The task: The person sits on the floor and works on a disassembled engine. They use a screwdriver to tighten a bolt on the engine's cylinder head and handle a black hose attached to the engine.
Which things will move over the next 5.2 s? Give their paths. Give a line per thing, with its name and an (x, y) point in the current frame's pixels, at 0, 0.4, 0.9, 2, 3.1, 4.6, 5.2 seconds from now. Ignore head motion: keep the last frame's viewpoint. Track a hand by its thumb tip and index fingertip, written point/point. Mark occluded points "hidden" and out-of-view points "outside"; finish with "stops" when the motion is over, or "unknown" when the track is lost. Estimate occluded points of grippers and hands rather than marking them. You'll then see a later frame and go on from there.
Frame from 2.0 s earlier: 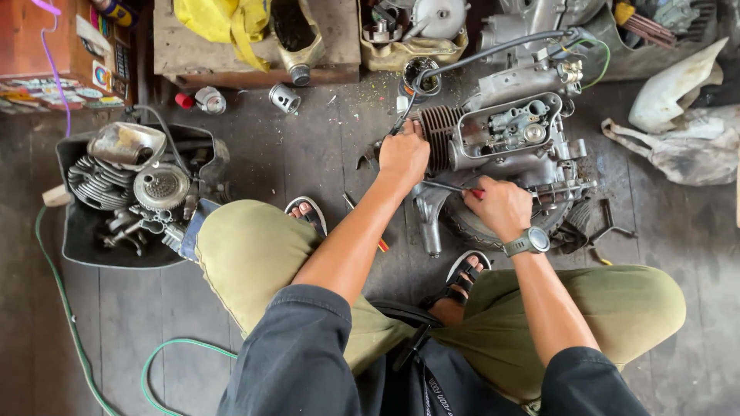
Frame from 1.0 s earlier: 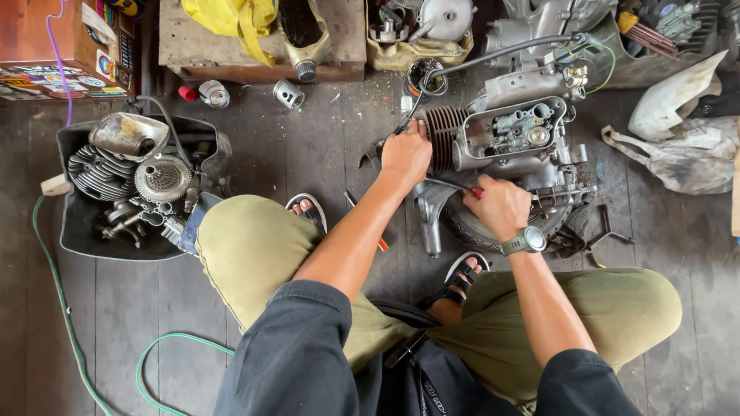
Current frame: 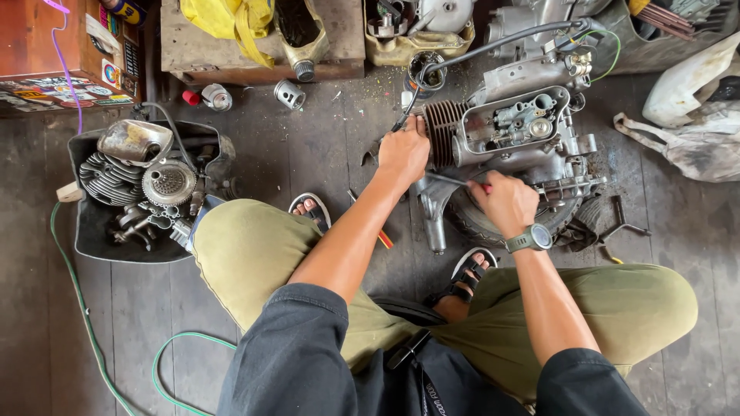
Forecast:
red-handled screwdriver: (474, 185) (473, 184) (456, 194) (464, 188) (472, 182) (469, 184) (466, 187)
right hand: (469, 186)/(489, 192) (467, 187)/(488, 189) (452, 199)/(470, 198) (457, 193)/(478, 193) (468, 186)/(488, 188) (464, 188)/(484, 192) (462, 189)/(481, 192)

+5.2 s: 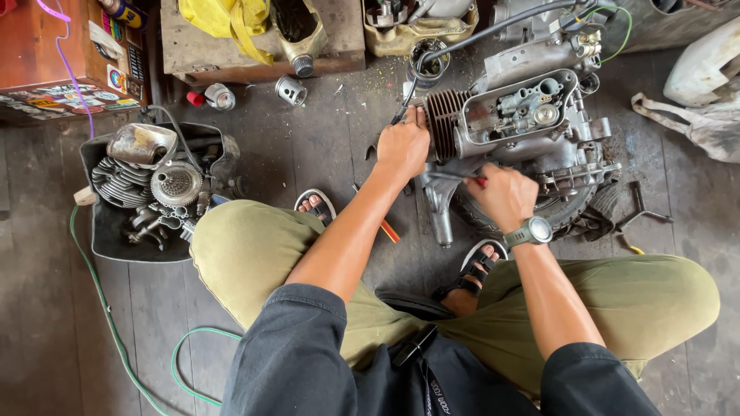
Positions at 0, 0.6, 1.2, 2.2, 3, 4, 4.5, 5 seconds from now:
red-handled screwdriver: (471, 179) (471, 178) (457, 186) (471, 178) (468, 182) (466, 180) (467, 178) (458, 182)
right hand: (466, 182)/(486, 184) (464, 182)/(483, 184) (454, 190)/(470, 187) (467, 181)/(486, 182) (462, 186)/(480, 188) (461, 183)/(480, 183) (461, 180)/(479, 181) (450, 183)/(468, 184)

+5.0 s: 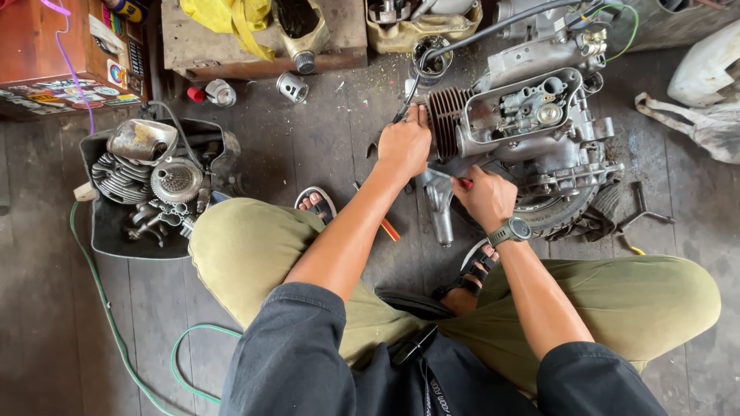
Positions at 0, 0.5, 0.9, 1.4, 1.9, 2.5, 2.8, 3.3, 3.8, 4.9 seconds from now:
red-handled screwdriver: (459, 181) (458, 183) (465, 175) (460, 191) (455, 194) (441, 203) (427, 211) (435, 205) (436, 198) (471, 201)
right hand: (450, 182)/(469, 183) (452, 184)/(470, 185) (462, 180)/(478, 179) (463, 205)/(474, 201) (458, 199)/(464, 195) (436, 213)/(438, 208) (418, 232)/(424, 207) (423, 226)/(432, 206) (429, 207)/(434, 192) (465, 209)/(462, 193)

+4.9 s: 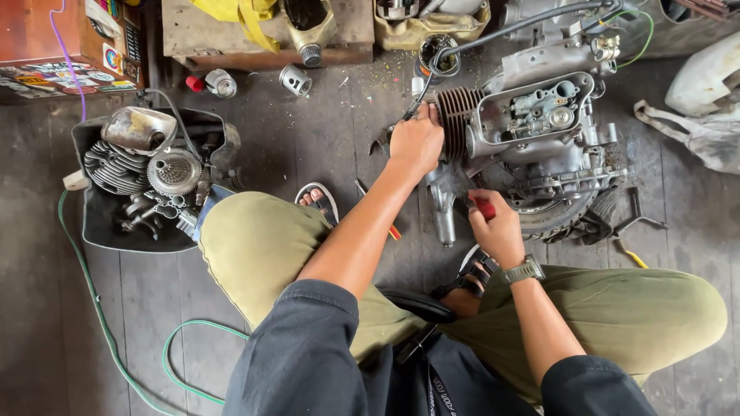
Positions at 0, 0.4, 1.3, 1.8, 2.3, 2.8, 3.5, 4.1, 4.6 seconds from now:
red-handled screwdriver: (478, 201) (469, 218) (477, 194) (494, 194) (499, 197) (480, 205) (471, 190) (478, 186) (475, 186)
right hand: (471, 209)/(469, 193) (483, 230)/(472, 219) (476, 206)/(491, 202) (492, 204)/(507, 204) (495, 206)/(510, 207) (476, 214)/(491, 214) (467, 198)/(481, 196) (471, 190)/(486, 192) (470, 190)/(487, 192)

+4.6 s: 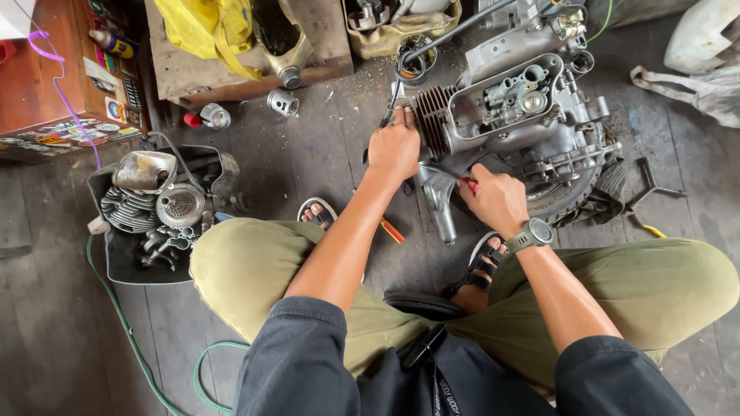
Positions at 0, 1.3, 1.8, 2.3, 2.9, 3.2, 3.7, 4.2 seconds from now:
red-handled screwdriver: (465, 181) (465, 181) (467, 181) (461, 186) (459, 184) (463, 176) (466, 188) (452, 204)
right hand: (460, 186)/(478, 186) (462, 183)/(478, 186) (459, 185)/(476, 186) (458, 189)/(476, 191) (451, 189)/(469, 191) (455, 181)/(471, 184) (455, 188)/(468, 184) (452, 210)/(460, 210)

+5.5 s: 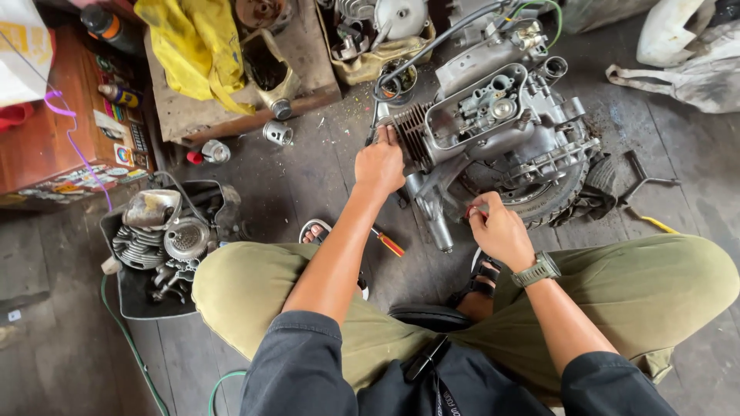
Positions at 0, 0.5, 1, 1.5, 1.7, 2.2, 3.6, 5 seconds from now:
red-handled screwdriver: (472, 210) (479, 207) (471, 196) (460, 190) (450, 200) (454, 199) (447, 188) (445, 191)
right hand: (472, 215)/(476, 208) (481, 215)/(485, 209) (476, 203)/(472, 200) (471, 191)/(462, 191) (455, 198)/(451, 200) (461, 201)/(451, 203) (450, 187)/(452, 198) (451, 193)/(447, 201)

